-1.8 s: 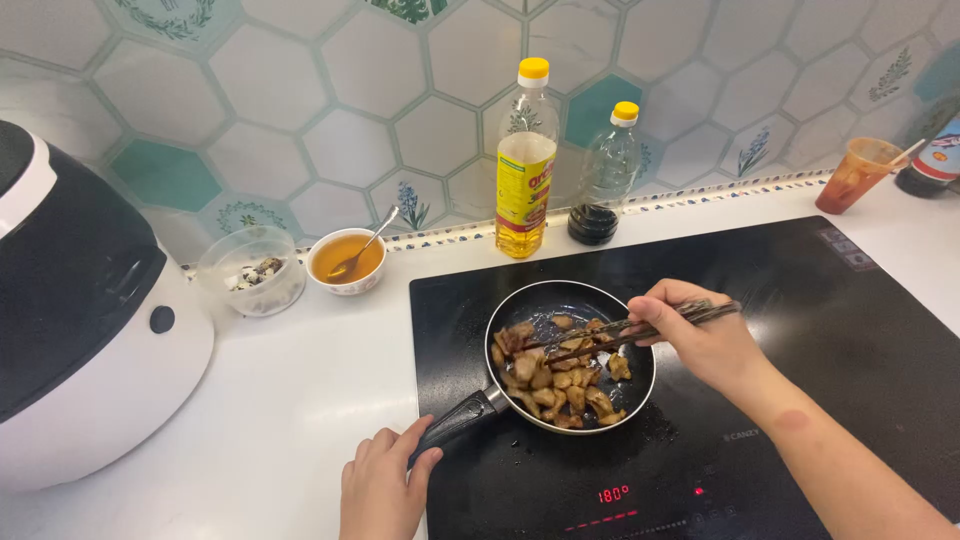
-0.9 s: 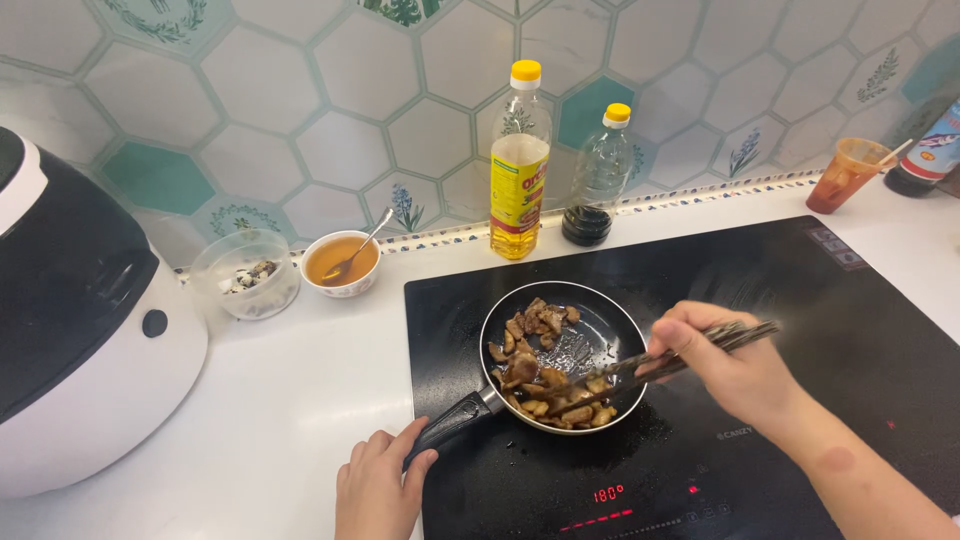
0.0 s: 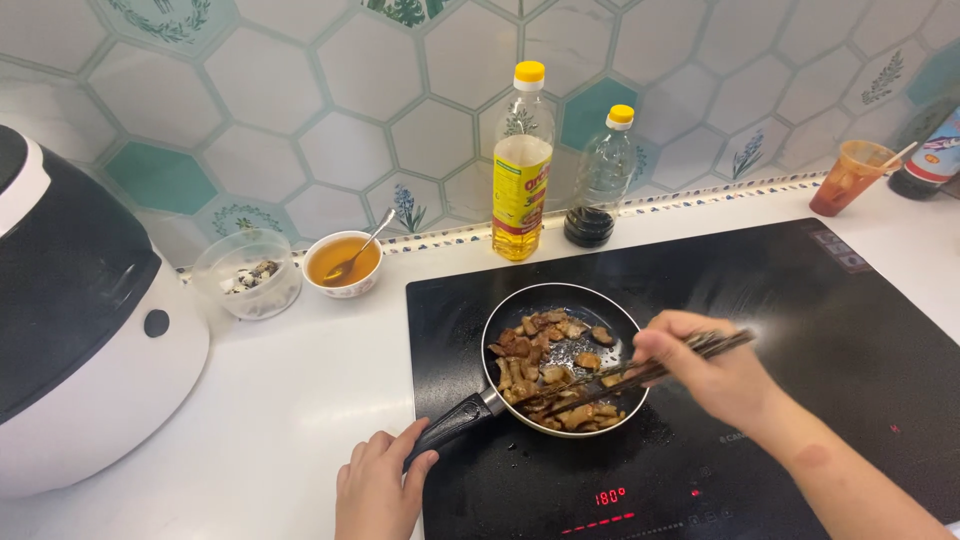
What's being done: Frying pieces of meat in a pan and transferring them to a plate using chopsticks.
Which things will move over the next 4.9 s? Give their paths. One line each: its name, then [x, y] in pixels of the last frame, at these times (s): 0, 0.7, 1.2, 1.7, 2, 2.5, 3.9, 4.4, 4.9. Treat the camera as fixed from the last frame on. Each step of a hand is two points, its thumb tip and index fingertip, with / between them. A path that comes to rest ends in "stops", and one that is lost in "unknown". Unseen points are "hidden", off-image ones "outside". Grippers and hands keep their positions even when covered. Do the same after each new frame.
pair of dark chopsticks: [642, 372] [655, 378] [673, 323] [663, 309] [648, 338] [675, 309] [635, 358] [653, 325] [661, 323]
left hand: [433, 458]/[423, 419] [439, 462]/[416, 409] outside/[580, 515] [593, 527]/[552, 514] [427, 457]/[395, 420] [421, 459]/[408, 430] stops
right hand: [647, 340]/[644, 358] [663, 339]/[659, 366] [680, 296]/[671, 311] [660, 297]/[654, 302] [647, 313]/[642, 331] [669, 293]/[668, 301] [647, 337]/[643, 352] [653, 300]/[650, 315] [669, 303]/[661, 314]

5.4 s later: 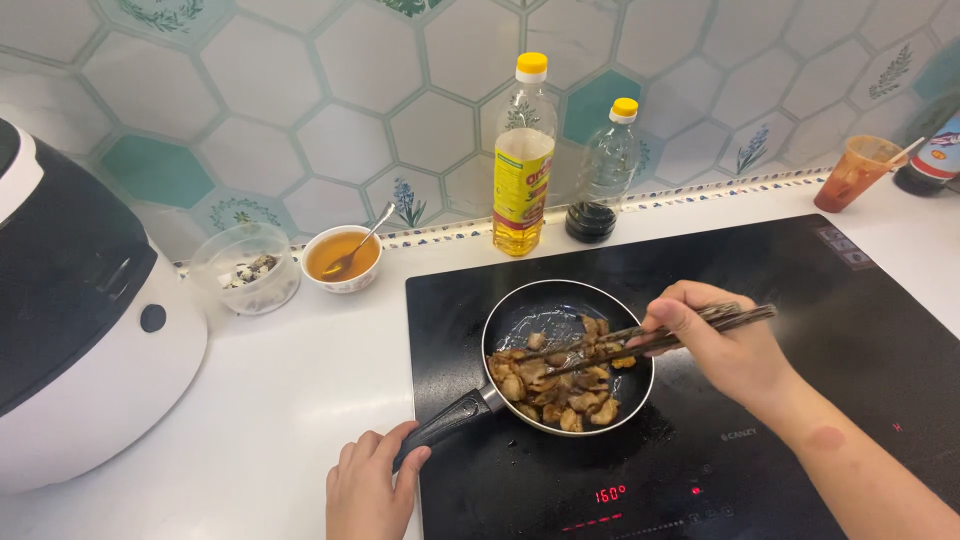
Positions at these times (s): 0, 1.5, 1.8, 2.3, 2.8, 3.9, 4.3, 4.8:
pair of dark chopsticks: [653, 339] [656, 320] [622, 370] [642, 324] [685, 317] [657, 329] [649, 337] [633, 329]
right hand: [657, 308]/[651, 329] [659, 295]/[652, 308] [620, 355]/[624, 365] [646, 295]/[638, 311] [690, 288]/[681, 305] [657, 305]/[648, 319] [652, 309]/[643, 323] [640, 296]/[632, 314]

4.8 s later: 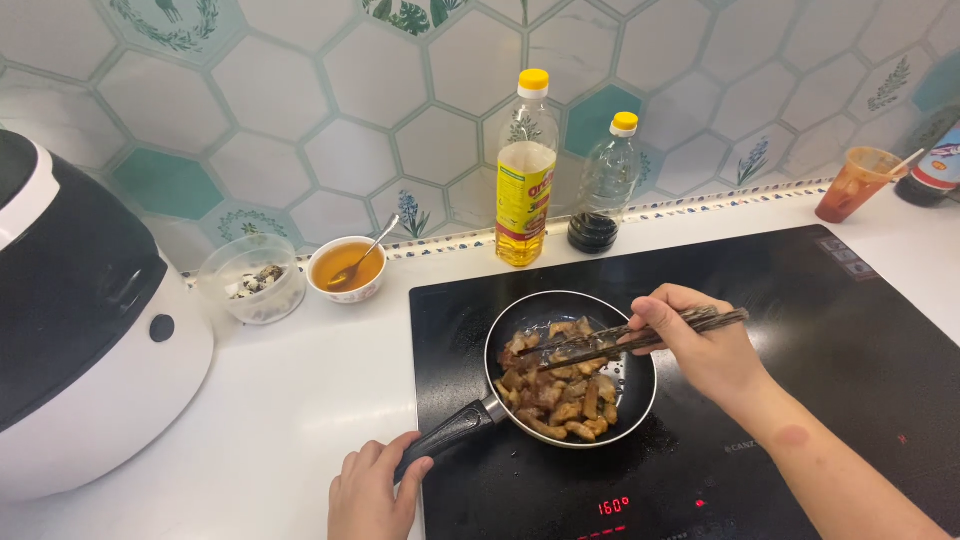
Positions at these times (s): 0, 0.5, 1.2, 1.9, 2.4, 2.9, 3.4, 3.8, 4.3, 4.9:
pair of dark chopsticks: [638, 337] [699, 330] [682, 322] [658, 353] [631, 339] [695, 342] [645, 377] [662, 330] [649, 339] [744, 346]
left hand: [427, 463]/[415, 433] [428, 461]/[416, 433] [425, 465]/[413, 436] [426, 464]/[414, 433] [426, 463]/[414, 433] [426, 462]/[414, 431] [426, 465]/[416, 434] [425, 466]/[414, 435] [458, 450]/[440, 413] [741, 480]/[710, 453]
right hand: [644, 306]/[636, 323] [701, 305]/[698, 318] [689, 304]/[682, 317] [669, 327]/[660, 340] [633, 306]/[622, 322] [693, 304]/[696, 332] [641, 365]/[646, 377] [660, 309]/[662, 322] [660, 313]/[648, 329] [766, 302]/[747, 336]

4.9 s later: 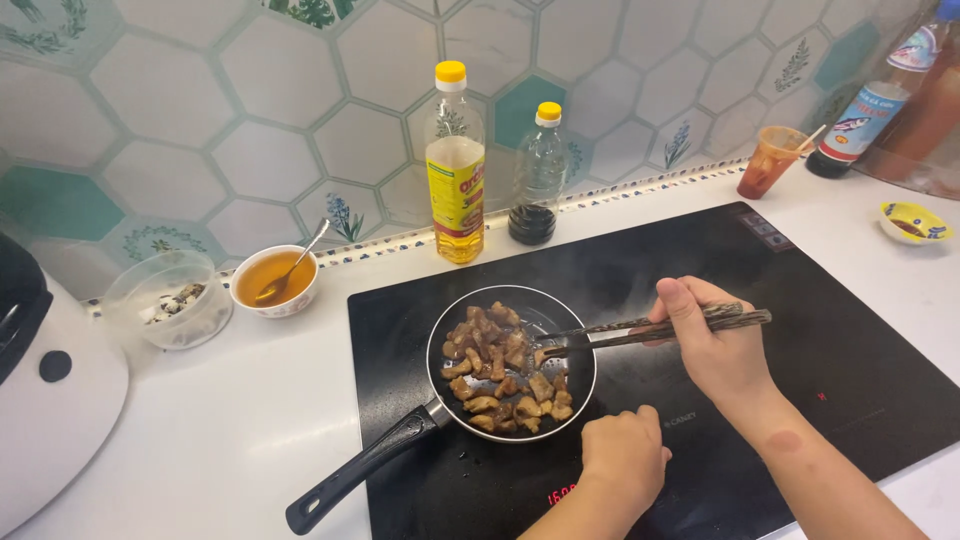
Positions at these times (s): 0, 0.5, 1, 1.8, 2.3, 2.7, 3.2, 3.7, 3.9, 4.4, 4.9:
pair of dark chopsticks: [653, 328] [597, 328] [524, 342] [449, 351] [518, 248] [576, 289] [560, 309] [588, 295] [527, 332] [592, 319] [611, 301]
white floral plate: hidden hidden hidden [309, 532] [366, 387] [347, 371] [335, 395] [358, 388] [390, 380] [358, 387] [373, 382]
fried meat piece: hidden hidden hidden hidden hidden hidden hidden [434, 317] [395, 374] [365, 387] [378, 383]
left hand: [669, 455]/[641, 433] [551, 479]/[523, 474] [419, 415]/[406, 414] [337, 464]/[342, 444] [291, 341]/[298, 343] [257, 399]/[268, 399] [247, 427]/[256, 431] [282, 412]/[285, 416] [313, 402]/[318, 405] [280, 411]/[283, 418] [299, 404]/[303, 407]
right hand: [668, 285]/[656, 319] [612, 283]/[603, 317] [489, 319]/[510, 338] [342, 417]/[371, 401] [457, 220]/[459, 220] [574, 266]/[570, 266] [562, 281]/[566, 302] [633, 247]/[615, 281] [551, 300]/[545, 323] [578, 322]/[573, 305] [627, 271]/[612, 294]

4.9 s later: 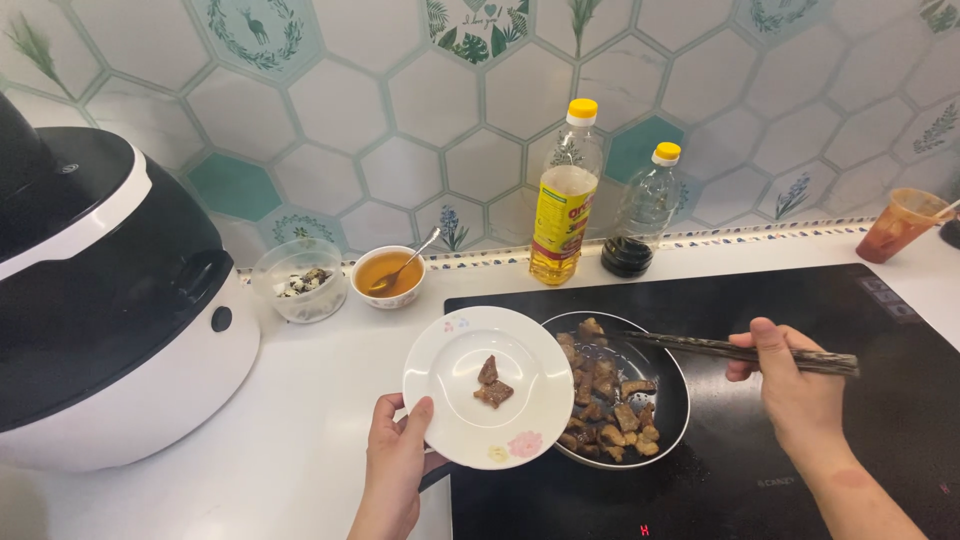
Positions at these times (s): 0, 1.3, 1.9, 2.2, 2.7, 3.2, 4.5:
pair of dark chopsticks: [735, 351] [716, 387] [730, 383] [736, 357] [732, 353] [704, 394] [711, 373]
white floral plate: [487, 387] [483, 387] [479, 385] [496, 386] [483, 380] [461, 381] [462, 383]
fried meat piece: hidden [496, 382] [493, 383] [510, 381] [497, 376] [476, 377] [477, 380]
fried meat piece: hidden hidden [596, 369] [572, 338] [466, 395] [447, 396] [448, 398]
left hand: [425, 395]/[423, 398] [419, 402]/[416, 400] [416, 397]/[413, 402] [434, 393]/[431, 398] [420, 396]/[418, 396] [401, 401]/[396, 403] [402, 403]/[398, 404]
right hand: [760, 324]/[734, 344] [757, 360]/[732, 380] [791, 351]/[754, 377] [828, 324]/[778, 354] [768, 335]/[748, 340] [715, 373]/[701, 387] [749, 342]/[719, 366]

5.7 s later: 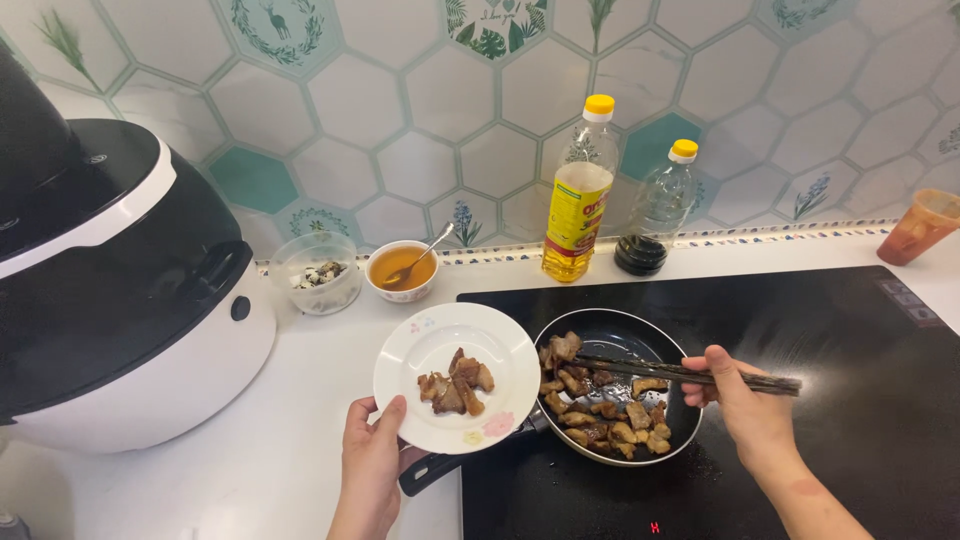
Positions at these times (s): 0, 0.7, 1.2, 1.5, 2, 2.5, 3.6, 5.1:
pair of dark chopsticks: [682, 374] [664, 380] [704, 376] [719, 359] [713, 342] [663, 373] [721, 358] [673, 399]
white floral plate: [456, 378] [450, 383] [458, 384] [485, 383] [471, 386] [454, 387] [463, 390] [454, 384]
fried meat piece: [474, 372] [468, 376] [474, 377] [501, 380] [487, 383] [472, 382] [481, 385] [472, 381]
fried meat piece: [441, 393] [435, 398] [442, 398] [467, 397] [455, 404] [439, 405] [448, 408] [439, 404]
fried meat piece: [468, 396] [462, 402] [470, 402] [494, 403] [482, 407] [466, 408] [475, 411] [468, 408]
fried meat piece: hidden hidden [571, 350] [556, 324] [456, 368] [440, 369] [448, 372] [437, 366]
fried meat piece: hidden hidden hidden hidden hidden hidden [574, 334] [470, 355]
left hand: [398, 398]/[394, 400] [392, 404]/[388, 406] [399, 403]/[397, 404] [424, 399]/[423, 398] [410, 400]/[407, 404] [394, 407]/[391, 409] [404, 403]/[401, 409] [394, 400]/[391, 406]
right hand: [713, 351]/[690, 363] [669, 367]/[653, 371] [742, 350]/[708, 365] [779, 334]/[727, 351] [729, 329]/[717, 327] [671, 360]/[662, 369] [788, 331]/[740, 354] [667, 396]/[656, 383]

